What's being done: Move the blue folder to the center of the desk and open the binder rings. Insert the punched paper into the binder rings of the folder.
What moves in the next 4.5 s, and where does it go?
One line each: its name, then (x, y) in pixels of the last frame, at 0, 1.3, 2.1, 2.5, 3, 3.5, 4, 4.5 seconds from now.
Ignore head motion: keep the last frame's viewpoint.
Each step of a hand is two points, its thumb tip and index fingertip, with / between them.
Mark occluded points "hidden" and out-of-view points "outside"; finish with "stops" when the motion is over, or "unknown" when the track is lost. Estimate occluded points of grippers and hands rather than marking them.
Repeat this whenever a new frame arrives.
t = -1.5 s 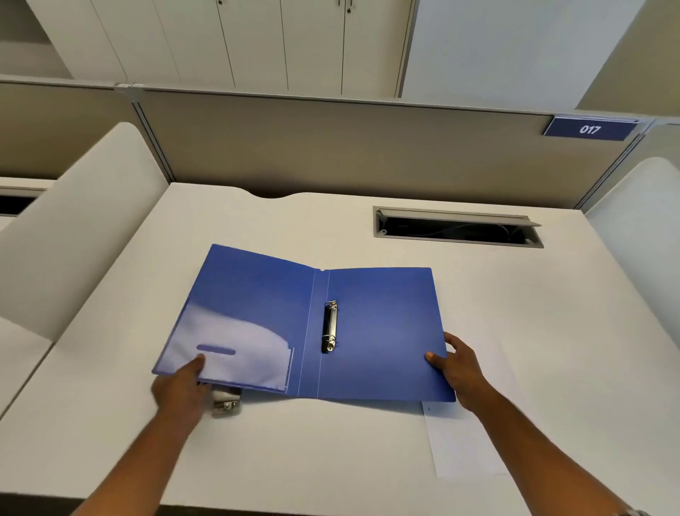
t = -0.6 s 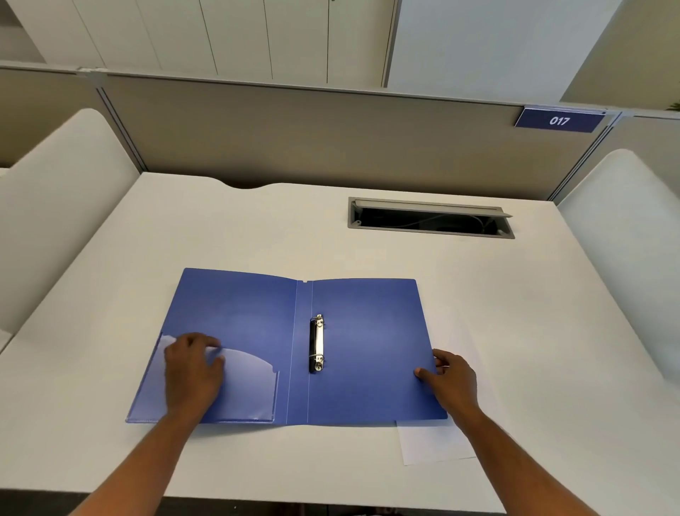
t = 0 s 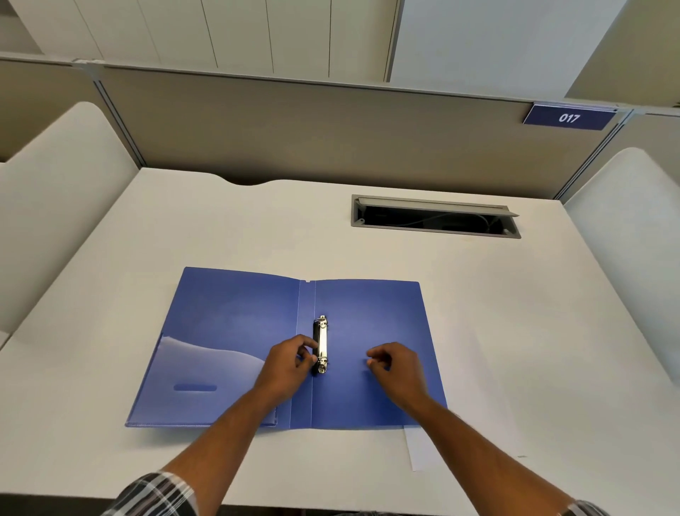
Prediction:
white punched paper sheets: (465, 399) (465, 399) (461, 394) (472, 401) (492, 392) (517, 385) (539, 364) (446, 370)
left hand: (311, 356)/(316, 347) (311, 352)/(316, 362) (389, 410)/(396, 384) (399, 441)/(411, 401) (396, 441)/(415, 397) (406, 417)/(402, 381) (405, 411)/(402, 383) (368, 367)/(370, 370)
right hand: (370, 361)/(369, 355) (332, 353)/(329, 361) (465, 375)/(490, 371) (465, 373)/(499, 376) (480, 379)/(482, 371) (525, 383)/(522, 379) (544, 367)/(545, 366) (457, 366)/(457, 361)

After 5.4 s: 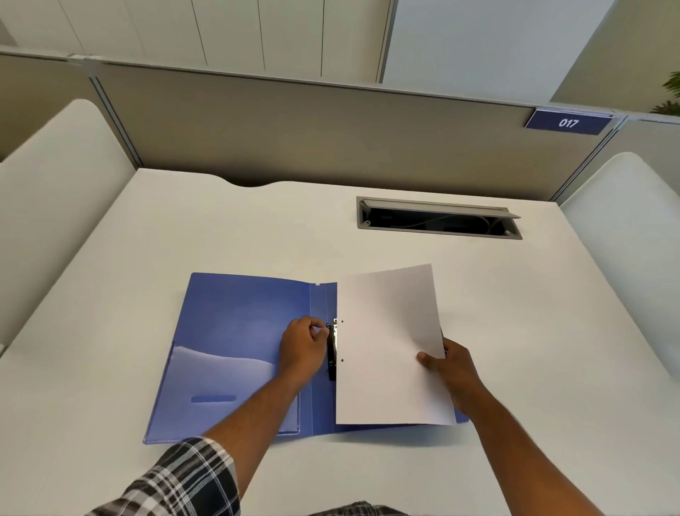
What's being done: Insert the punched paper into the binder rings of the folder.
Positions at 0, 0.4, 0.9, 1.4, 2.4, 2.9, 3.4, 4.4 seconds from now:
white punched paper sheets: (391, 348) (401, 329) (404, 318) (400, 318) (399, 328) (399, 334) (403, 334) (411, 334)
left hand: (323, 329)/(325, 329) (333, 320)/(333, 321) (338, 321)/(334, 329) (340, 337)/(328, 334) (352, 372)/(342, 375) (354, 371)/(340, 360) (348, 371)/(342, 358) (345, 374)/(342, 360)
right hand: (418, 357)/(419, 344) (416, 348)/(418, 336) (418, 343)/(421, 333) (420, 349)/(422, 338) (422, 347)/(426, 334) (429, 351)/(438, 335) (439, 353)/(437, 338) (434, 348)/(441, 337)

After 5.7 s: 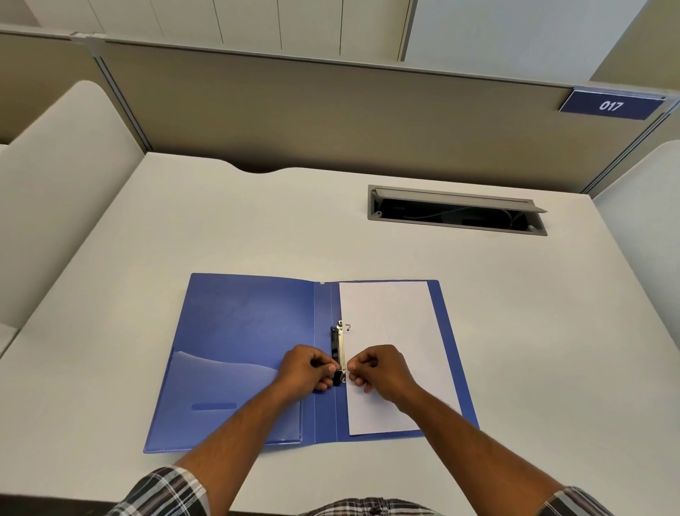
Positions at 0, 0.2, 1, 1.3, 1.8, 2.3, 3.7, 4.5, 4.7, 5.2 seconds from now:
white punched paper sheets: (395, 354) (395, 354) (395, 354) (395, 354) (414, 335) (432, 338) (356, 361) (385, 355) (396, 359) (349, 354)
left hand: (332, 366)/(334, 368) (333, 366)/(334, 367) (347, 354)/(349, 357) (343, 359)/(344, 346) (370, 400)/(373, 370) (386, 381)/(383, 366) (254, 367)/(247, 386) (292, 353)/(288, 354) (343, 329)/(339, 335) (281, 344)/(266, 365)
right hand: (351, 365)/(352, 369) (349, 365)/(352, 369) (356, 350)/(362, 355) (395, 357)/(402, 356) (429, 373)/(461, 361) (430, 378)/(436, 374) (424, 374)/(457, 359) (427, 365)/(432, 364) (376, 382)/(381, 379) (383, 361)/(388, 352)

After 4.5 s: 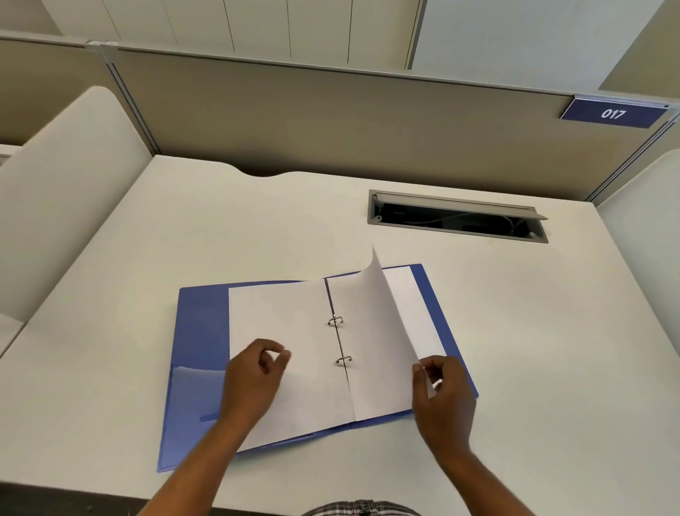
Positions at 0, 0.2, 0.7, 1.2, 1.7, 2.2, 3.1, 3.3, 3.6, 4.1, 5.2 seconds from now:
white punched paper sheets: (351, 349) (350, 346) (332, 349) (335, 351) (340, 351) (340, 350) (345, 351) (352, 348) (352, 338) (335, 349) (338, 352)
left hand: (285, 353)/(281, 353) (335, 330)/(332, 336) (275, 344)/(259, 364) (243, 360)/(234, 377) (240, 356)/(220, 348) (274, 360)/(255, 341) (338, 366)/(335, 353) (359, 348)/(357, 351) (351, 334)/(344, 348) (271, 352)/(257, 371) (237, 363)/(223, 357)
right hand: (418, 369)/(423, 368) (366, 384)/(371, 381) (375, 364)/(381, 355) (407, 374)/(445, 360) (413, 374)/(447, 355) (457, 389)/(466, 366) (436, 365)/(439, 376) (403, 365)/(413, 380) (365, 383)/(365, 390) (419, 372)/(451, 362) (411, 377)/(452, 366)

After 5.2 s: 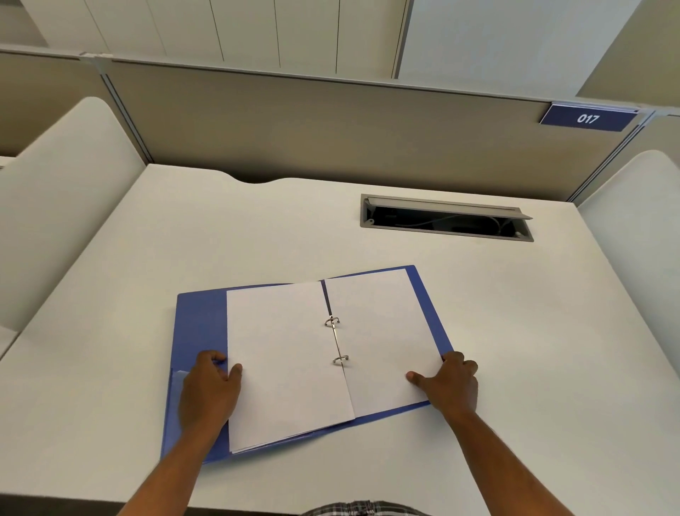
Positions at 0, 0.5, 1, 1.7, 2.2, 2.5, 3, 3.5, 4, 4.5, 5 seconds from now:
white punched paper sheets: (336, 351) (336, 350) (336, 352) (341, 351) (300, 350) (293, 363) (287, 364) (287, 362) (290, 362) (289, 352) (297, 351)
left hand: (236, 364)/(222, 359) (287, 362)/(281, 347) (297, 377)/(291, 354) (308, 362)/(301, 348) (294, 324)/(287, 319) (257, 342)/(252, 343) (254, 356)/(232, 359) (260, 351)/(234, 351) (255, 353)/(239, 357) (241, 357)/(244, 365) (280, 338)/(279, 340)
right hand: (407, 374)/(446, 361) (409, 376)/(447, 365) (409, 376)/(447, 368) (404, 374)/(414, 364) (323, 399)/(327, 373) (352, 382)/(355, 368) (336, 405)/(341, 377) (337, 394)/(345, 378) (333, 393)/(340, 387) (332, 404)/(333, 392) (301, 405)/(320, 366)

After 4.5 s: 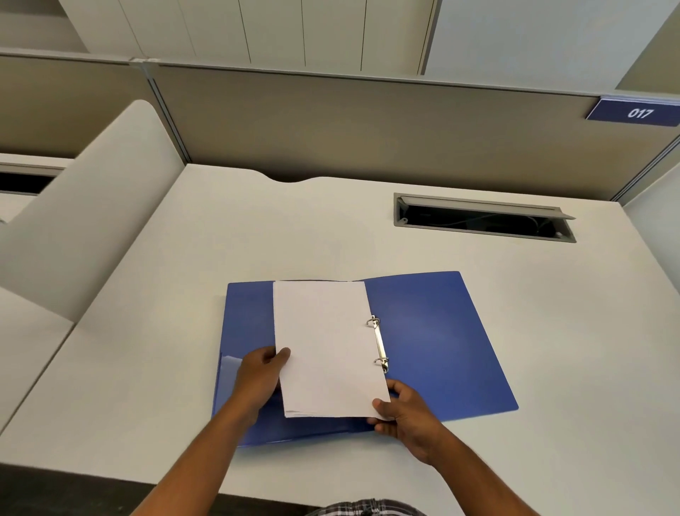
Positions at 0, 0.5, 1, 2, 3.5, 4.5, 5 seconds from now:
white punched paper sheets: (329, 349) (341, 348) (404, 332) (439, 344) (443, 346) stops
left hand: (284, 352)/(286, 360) (324, 334)/(324, 337) (396, 339)/(403, 347) (400, 368)/(378, 340) (386, 314)/(392, 305) (375, 333)/(378, 322) (378, 333)/(378, 326)
right hand: (373, 402)/(372, 390) (348, 401)/(364, 364) (414, 386)/(426, 364) (499, 383)/(499, 371) (498, 383)/(502, 366) (469, 366)/(468, 355) (394, 393)/(402, 400)

